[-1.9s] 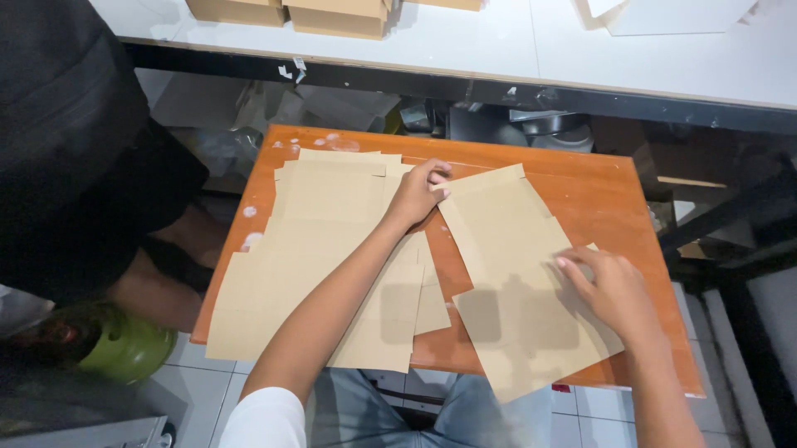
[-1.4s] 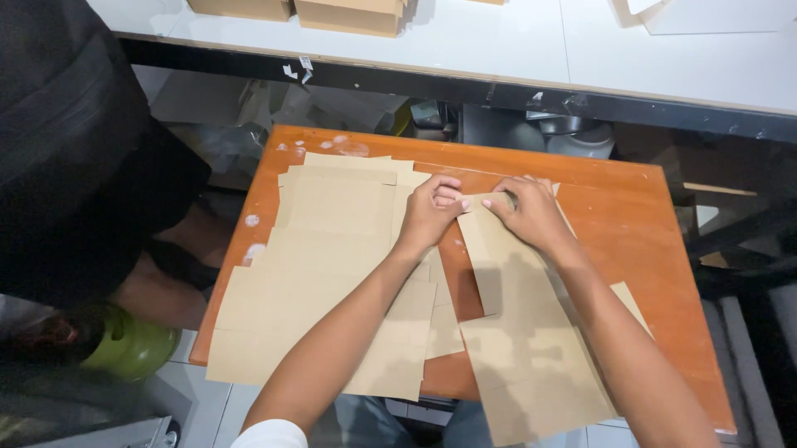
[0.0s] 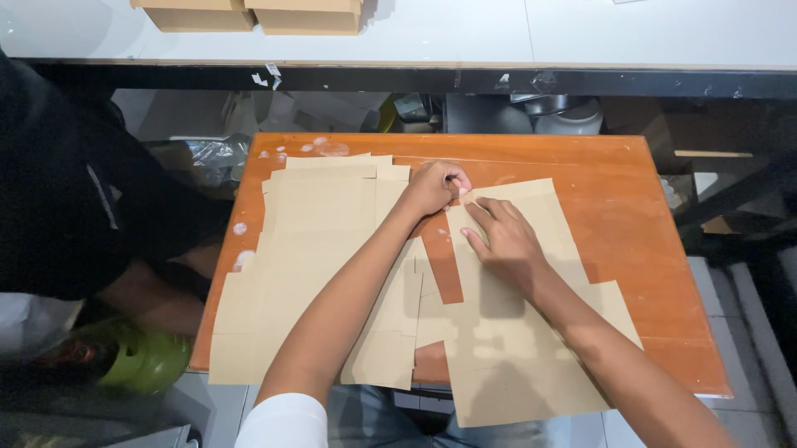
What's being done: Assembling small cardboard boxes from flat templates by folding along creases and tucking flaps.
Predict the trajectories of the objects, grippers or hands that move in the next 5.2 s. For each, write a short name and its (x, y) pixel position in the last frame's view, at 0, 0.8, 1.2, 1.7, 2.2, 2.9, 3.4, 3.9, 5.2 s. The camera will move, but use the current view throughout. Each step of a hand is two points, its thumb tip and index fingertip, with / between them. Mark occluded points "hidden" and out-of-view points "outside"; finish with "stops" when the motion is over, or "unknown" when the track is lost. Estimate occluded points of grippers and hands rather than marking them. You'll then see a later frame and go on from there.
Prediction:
left hand: (462, 194)/(469, 191) (459, 192)/(469, 185) (462, 198)/(472, 190) (475, 205)/(470, 194) (474, 205)/(470, 195) (532, 203)/(540, 192) (520, 218)/(541, 179) (461, 233)/(449, 209) (454, 230)/(444, 204)
right hand: (467, 233)/(467, 212) (464, 237)/(465, 213) (541, 205)/(556, 188) (549, 195)/(557, 186) (522, 213)/(524, 193) (547, 232)/(538, 195) (523, 251)/(552, 225) (489, 264)/(491, 229) (478, 268)/(471, 233)

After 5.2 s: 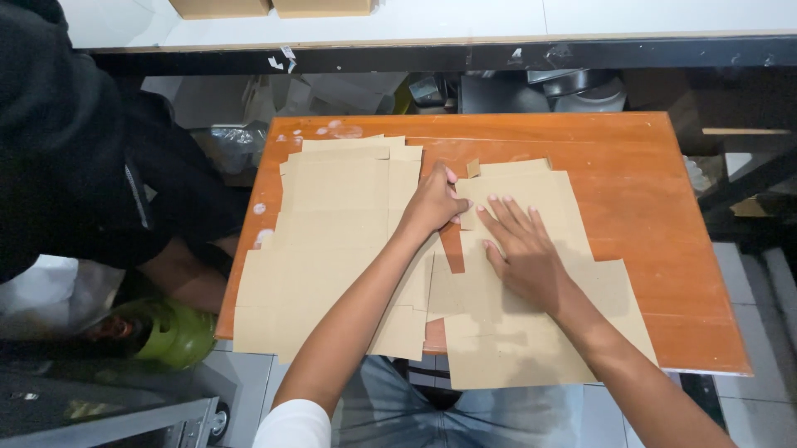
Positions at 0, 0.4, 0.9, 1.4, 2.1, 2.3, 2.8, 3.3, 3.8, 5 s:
left hand: (464, 205)/(454, 180) (464, 198)/(461, 184) (473, 202)/(466, 180) (484, 204)/(483, 184) (474, 196)/(480, 196) (478, 194)/(485, 187) (488, 184)/(486, 154) (497, 206)/(515, 155) (540, 223)/(541, 190) (542, 193)/(552, 184)
right hand: (487, 242)/(481, 208) (485, 243)/(477, 209) (483, 242)/(476, 211) (486, 244)/(485, 214) (474, 246)/(474, 218) (473, 245)/(475, 217) (468, 253)/(476, 225) (556, 204)/(558, 198) (560, 199)/(578, 187) (529, 242)/(545, 215)

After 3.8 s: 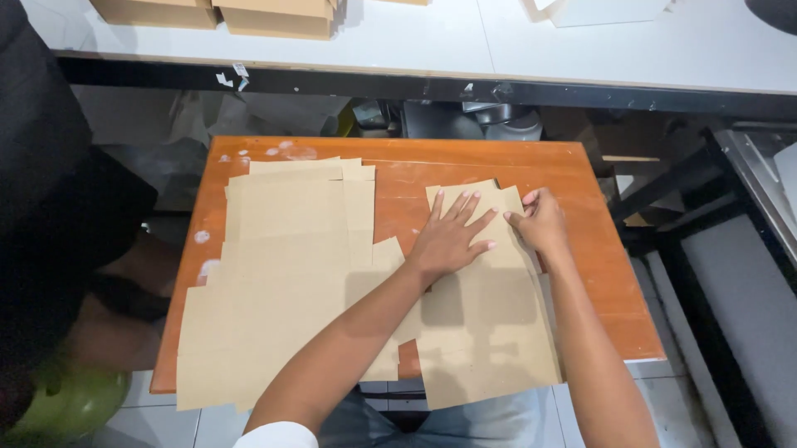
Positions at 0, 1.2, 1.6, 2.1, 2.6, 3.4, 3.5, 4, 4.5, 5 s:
left hand: (498, 243)/(494, 212) (496, 215)/(501, 207) (496, 214)/(502, 207) (487, 216)/(493, 210) (440, 276)/(430, 255) (446, 268)/(440, 248) (449, 265)/(442, 247) (460, 261)/(467, 260) (443, 270)/(450, 265) (442, 272)/(457, 258)
right hand: (508, 220)/(522, 208) (490, 261)/(500, 235) (488, 243)/(500, 224) (490, 264)/(506, 238) (460, 292)/(457, 254) (462, 293)/(458, 261) (459, 296)/(453, 267) (480, 286)/(474, 271) (461, 298)/(456, 282) (451, 301)/(453, 284)

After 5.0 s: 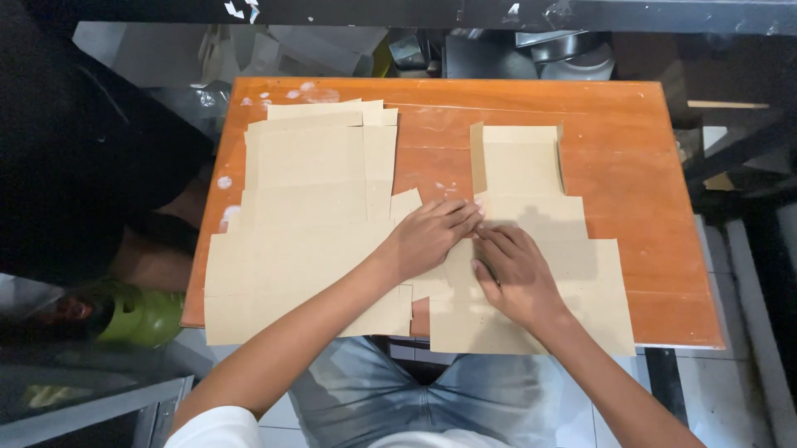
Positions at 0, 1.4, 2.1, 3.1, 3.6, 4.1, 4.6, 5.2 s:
left hand: (464, 230)/(482, 214) (536, 231)/(552, 205) (535, 231)/(549, 208) (536, 230)/(547, 208) (534, 228)/(551, 199) (523, 218)/(547, 203) stops
right hand: (471, 261)/(475, 242) (549, 224)/(577, 212) (563, 227)/(574, 200) (566, 225)/(577, 187) (551, 228)/(559, 206) (544, 247)/(540, 238) (533, 252)/(547, 226) (528, 240)/(549, 213)

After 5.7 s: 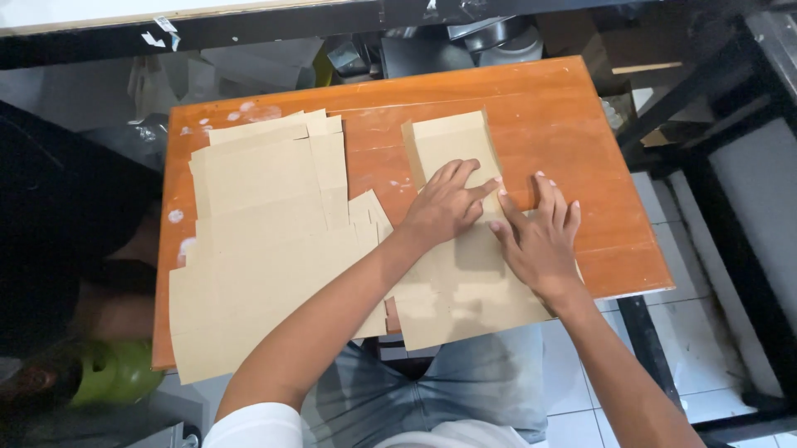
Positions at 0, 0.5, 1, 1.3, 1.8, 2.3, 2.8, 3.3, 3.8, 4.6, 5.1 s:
brown cardboard box template: (468, 227) (475, 211) (485, 204) (483, 203) (467, 201) (463, 202) (462, 201) (465, 206) stops
left hand: (478, 201)/(499, 183) (427, 255)/(424, 221) (428, 249)/(416, 220) (413, 243)/(408, 234) (418, 226)/(416, 204) (438, 234)/(440, 198) (448, 220)/(428, 150) (444, 224)/(436, 152) (444, 221)/(437, 151) (435, 213)/(432, 149) (498, 267)/(512, 226)
right hand: (492, 222)/(501, 199) (498, 220)/(510, 185) (451, 278)/(445, 234) (448, 273)/(447, 227) (435, 276)/(437, 228) (450, 267)/(456, 222) (433, 293)/(432, 262) (414, 279)/(432, 257) (413, 271)/(434, 247) (419, 294)/(432, 261) (526, 239)/(558, 205)

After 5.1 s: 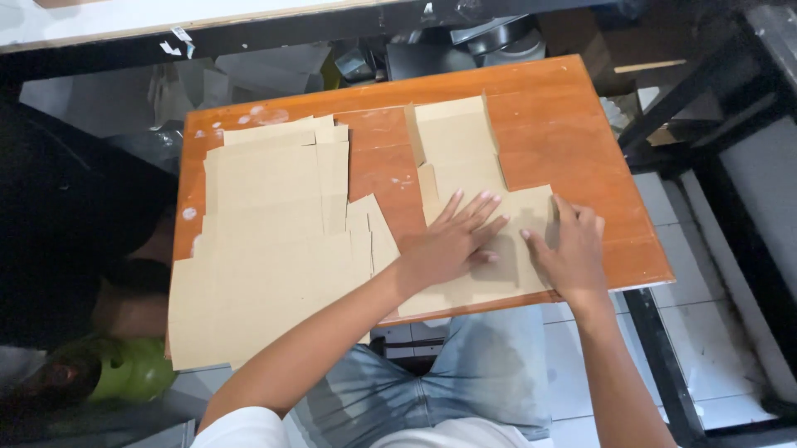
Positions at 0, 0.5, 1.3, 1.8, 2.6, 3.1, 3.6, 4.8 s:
left hand: (496, 259)/(510, 219) (495, 260)/(501, 215) (493, 259)/(497, 222) (490, 261)/(496, 216) (519, 203)/(522, 158) (511, 209)/(523, 143) (507, 206)/(521, 140) (457, 230)/(464, 197)
right hand: (524, 233)/(556, 200) (531, 233)/(531, 195) (534, 211)/(551, 197) (516, 235)/(537, 195) (479, 261)/(484, 237) (488, 256)/(511, 216) (503, 271)/(511, 241) (492, 284)/(499, 243)

